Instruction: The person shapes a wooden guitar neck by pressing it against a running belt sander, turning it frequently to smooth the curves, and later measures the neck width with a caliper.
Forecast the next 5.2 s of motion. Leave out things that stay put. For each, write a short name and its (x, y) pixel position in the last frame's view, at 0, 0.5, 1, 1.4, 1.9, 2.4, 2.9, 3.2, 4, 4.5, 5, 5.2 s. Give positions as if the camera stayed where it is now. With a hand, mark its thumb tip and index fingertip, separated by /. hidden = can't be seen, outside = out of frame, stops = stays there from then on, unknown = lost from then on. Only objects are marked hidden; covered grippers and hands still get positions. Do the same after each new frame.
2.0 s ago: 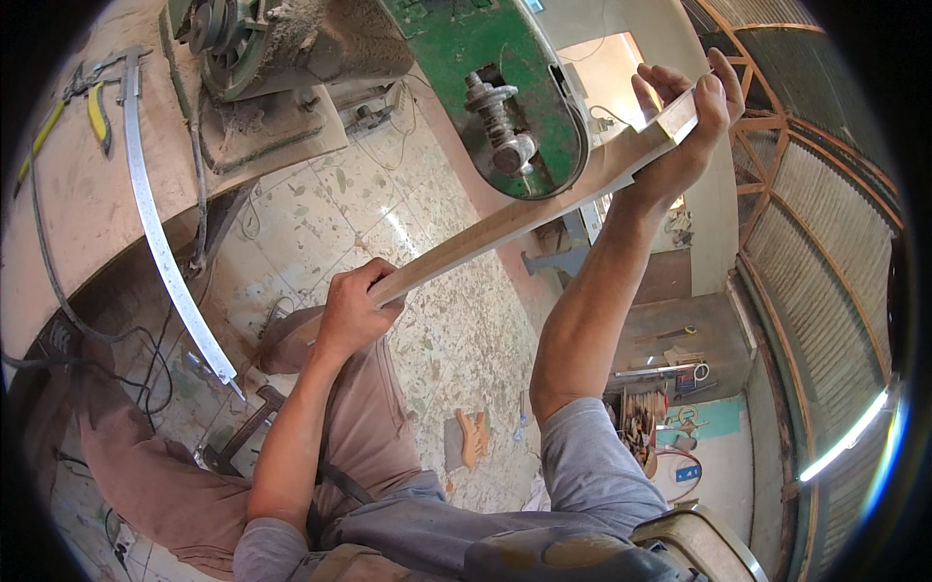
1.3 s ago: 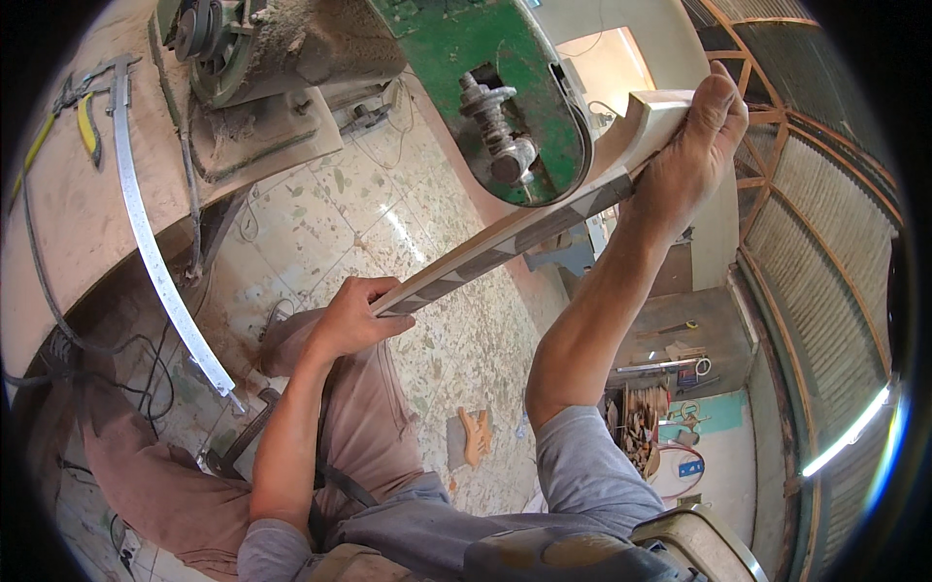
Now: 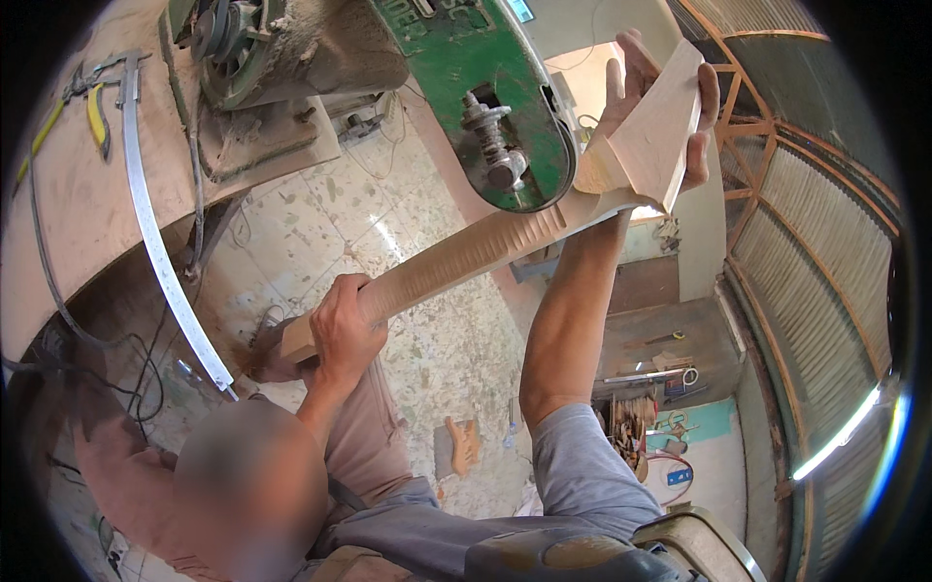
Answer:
wooden guitar neck: (495, 240) (497, 245) (492, 244) (491, 242) (495, 240) (497, 235) (500, 237) (503, 241) (504, 257) (506, 255) (506, 252) (506, 244)
left hand: (373, 306)/(366, 283) (368, 313)/(359, 291) (366, 308)/(360, 285) (370, 305)/(364, 283) (373, 303)/(369, 284) (380, 305)/(375, 285) (391, 308)/(384, 293) (401, 319)/(393, 302) (415, 363)/(409, 349) (418, 361)/(413, 345) (418, 351)/(414, 335) (414, 328)/(406, 310)
right hand: (705, 140)/(708, 71) (714, 145)/(705, 60) (717, 145)/(714, 69) (726, 150)/(715, 70) (698, 123)/(700, 69) (696, 114)/(704, 75) (708, 117)/(707, 86) (708, 116)/(700, 91) (659, 83)/(661, 103) (668, 85)/(662, 95) (669, 84)/(669, 87) (684, 88)/(685, 68)

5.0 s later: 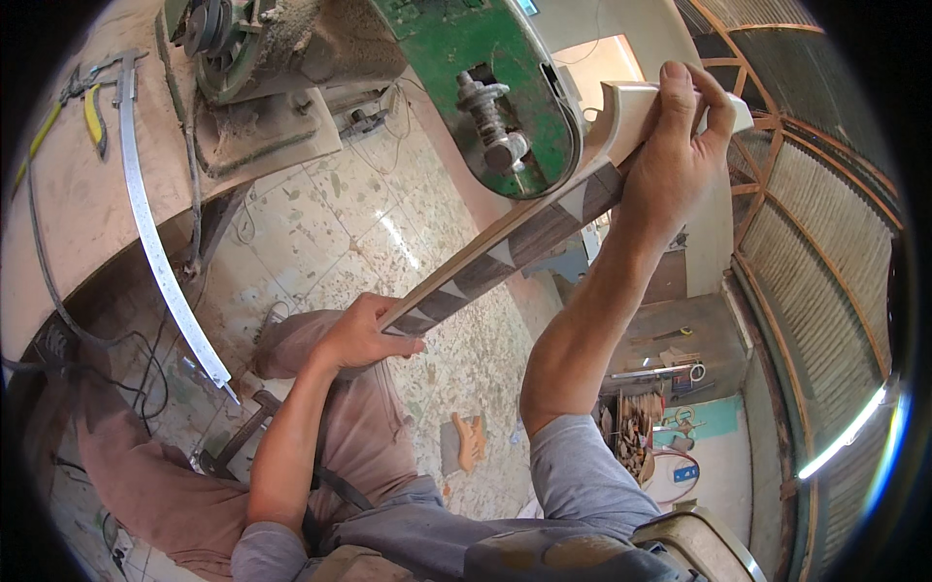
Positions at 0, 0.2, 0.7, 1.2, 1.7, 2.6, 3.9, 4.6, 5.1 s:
wooden guitar neck: (510, 244) (510, 236) (503, 234) (502, 241) (501, 236) (501, 229) (505, 229) (512, 235) (503, 211)
left hand: (421, 347)/(417, 330) (418, 323)/(410, 305) (395, 308)/(385, 288) (378, 312)/(368, 291) (390, 310)/(382, 290) (395, 305)/(388, 285) (412, 308)/(401, 297) (422, 331)/(412, 314) (440, 327)/(421, 303)
right hand: (675, 68)/(675, 72) (691, 73)/(691, 53) (725, 106)/(712, 36) (722, 128)/(713, 50) (718, 105)/(700, 34) (707, 94)/(705, 47) (696, 79)/(701, 53) (684, 62)/(692, 59) (699, 159)/(690, 144)

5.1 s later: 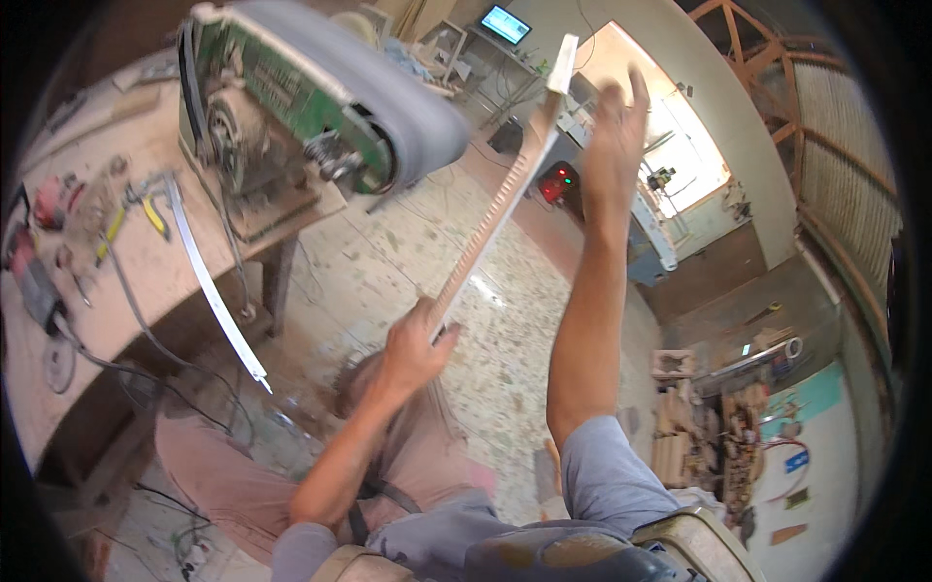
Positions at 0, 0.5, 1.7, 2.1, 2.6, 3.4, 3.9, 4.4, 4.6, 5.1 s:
wooden guitar neck: (491, 218) (588, 289) (595, 204) (538, 109) (492, 108) (475, 116) (469, 114) (483, 114) (480, 112) (489, 107)
left hand: (458, 334)/(439, 317) (513, 359)/(505, 316) (477, 348)/(441, 324) (486, 301)/(439, 278) (456, 287)/(418, 235) (448, 284)/(448, 260) (454, 270)/(450, 296) (457, 272)/(459, 288) (451, 272)/(455, 291) (439, 270)/(458, 291)
right hand: (599, 86)/(618, 82) (600, 241)/(600, 236) (686, 156)/(626, 102) (606, 4)/outside outside outside outside outside outside outside

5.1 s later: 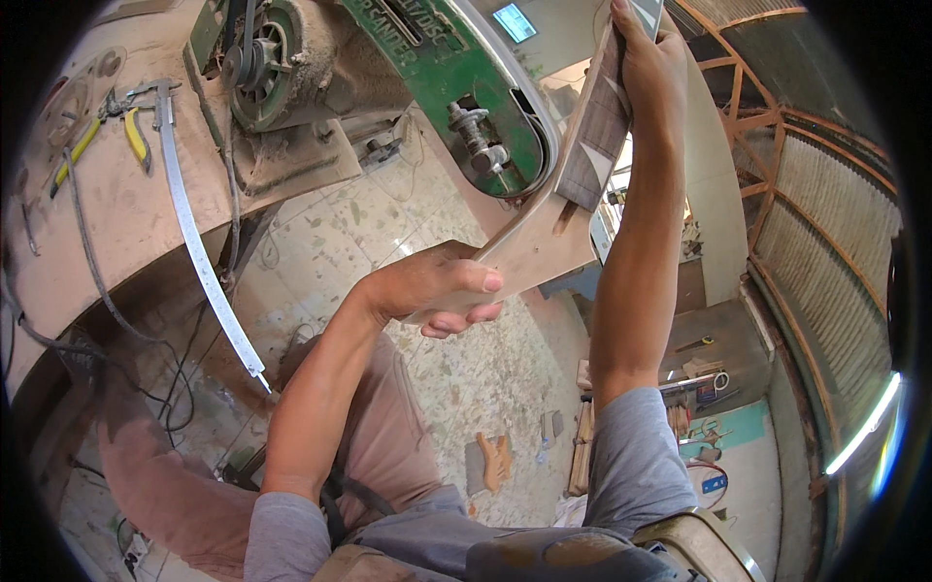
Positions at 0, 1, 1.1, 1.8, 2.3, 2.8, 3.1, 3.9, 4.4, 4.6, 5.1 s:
left hand: (504, 281)/(501, 301) (522, 291)/(517, 300) (523, 292)/(519, 300) (544, 311)/(497, 266) (541, 313)/(502, 269) (523, 303)/(513, 289) (513, 284)/(494, 307) (512, 287)/(502, 311) (527, 319)/(489, 284) (534, 321)/(488, 282) (525, 320)/(489, 284)
right hand: outside/(629, 25) outside/(599, 18) outside/(599, 18) (671, 18)/outside (665, 14)/outside outside/(593, 10) outside/(607, 20) outside/(607, 23) (669, 13)/outside (684, 26)/outside (666, 15)/(614, 2)

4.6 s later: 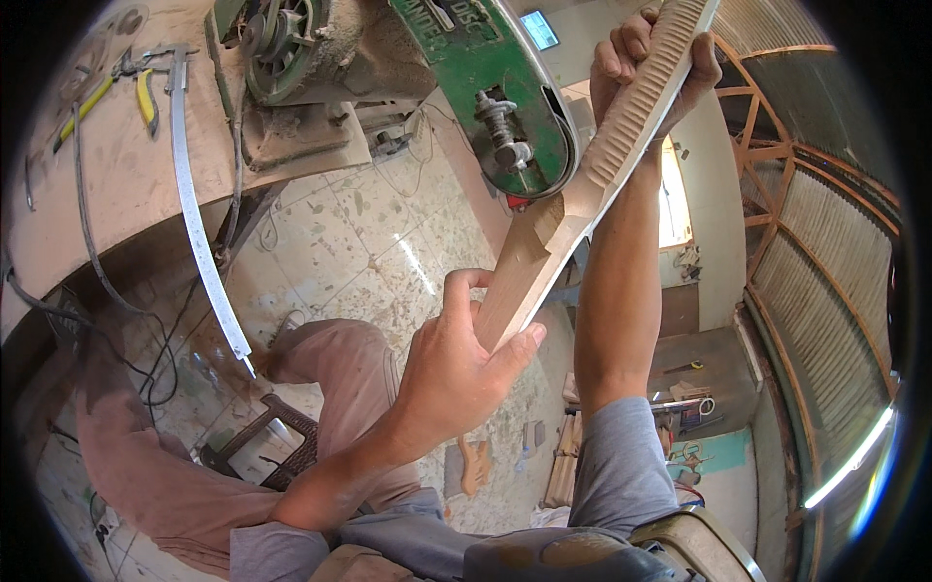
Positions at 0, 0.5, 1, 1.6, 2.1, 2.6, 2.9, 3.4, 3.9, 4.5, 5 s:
wooden guitar neck: (615, 145) (610, 144) (602, 150) (601, 154) (614, 195) (581, 284) (574, 293) (455, 290) (554, 278) (556, 263) (514, 235)
left hand: (535, 329)/(490, 285) (526, 327)/(492, 287) (519, 323)/(496, 291) (506, 292)/(499, 291) (513, 334)/(470, 301) (461, 384)/(431, 334) (444, 378)/(433, 323) (474, 353)/(459, 306) (585, 298)/(553, 281) (476, 332)/(447, 287) (426, 303)/(412, 271)
right hand: (716, 49)/(660, 12) (699, 35)/(649, 16) (682, 28)/(638, 26) (654, 26)/(635, 45) (665, 146)/(629, 122) (638, 255)/(614, 225) (622, 272)/(599, 241) (549, 301)/(518, 264) (629, 352)/(583, 322) (732, 145)/(691, 92) (709, 96)/(652, 62)

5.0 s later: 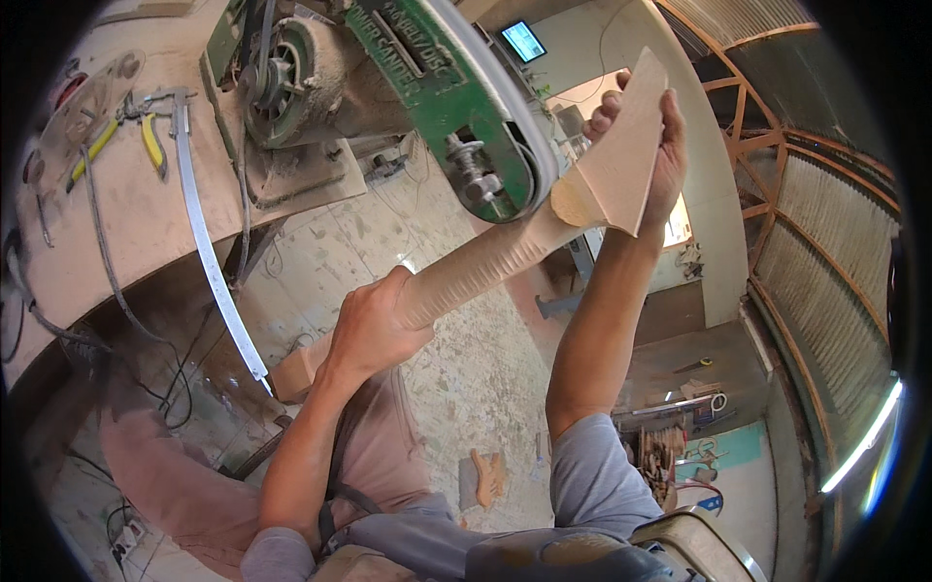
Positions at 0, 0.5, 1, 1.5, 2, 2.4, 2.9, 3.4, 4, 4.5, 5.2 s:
wooden guitar neck: (498, 253) (500, 262) (505, 259) (507, 250) (501, 258) (502, 252) (505, 232) (536, 326) (548, 311) (508, 278) (489, 263)
left hand: (425, 321)/(409, 292) (437, 337)/(435, 299) (445, 336)/(450, 297) (446, 324)/(452, 288) (441, 332)/(441, 288) (443, 327)/(447, 283) (451, 305)/(452, 281) (489, 380)/(477, 334) (470, 370)/(460, 325) (428, 344)/(423, 282) (417, 339)/(415, 268)
right hand: (674, 100)/(616, 74) (674, 81)/(624, 70) (663, 75)/(624, 74) (662, 79)/(634, 78) (668, 82)/(624, 70) (666, 86)/(638, 83) (648, 100)/(624, 106) (663, 211)/(630, 186) (692, 197)/(672, 159) (683, 142)/(648, 105) (675, 93)/(643, 52)

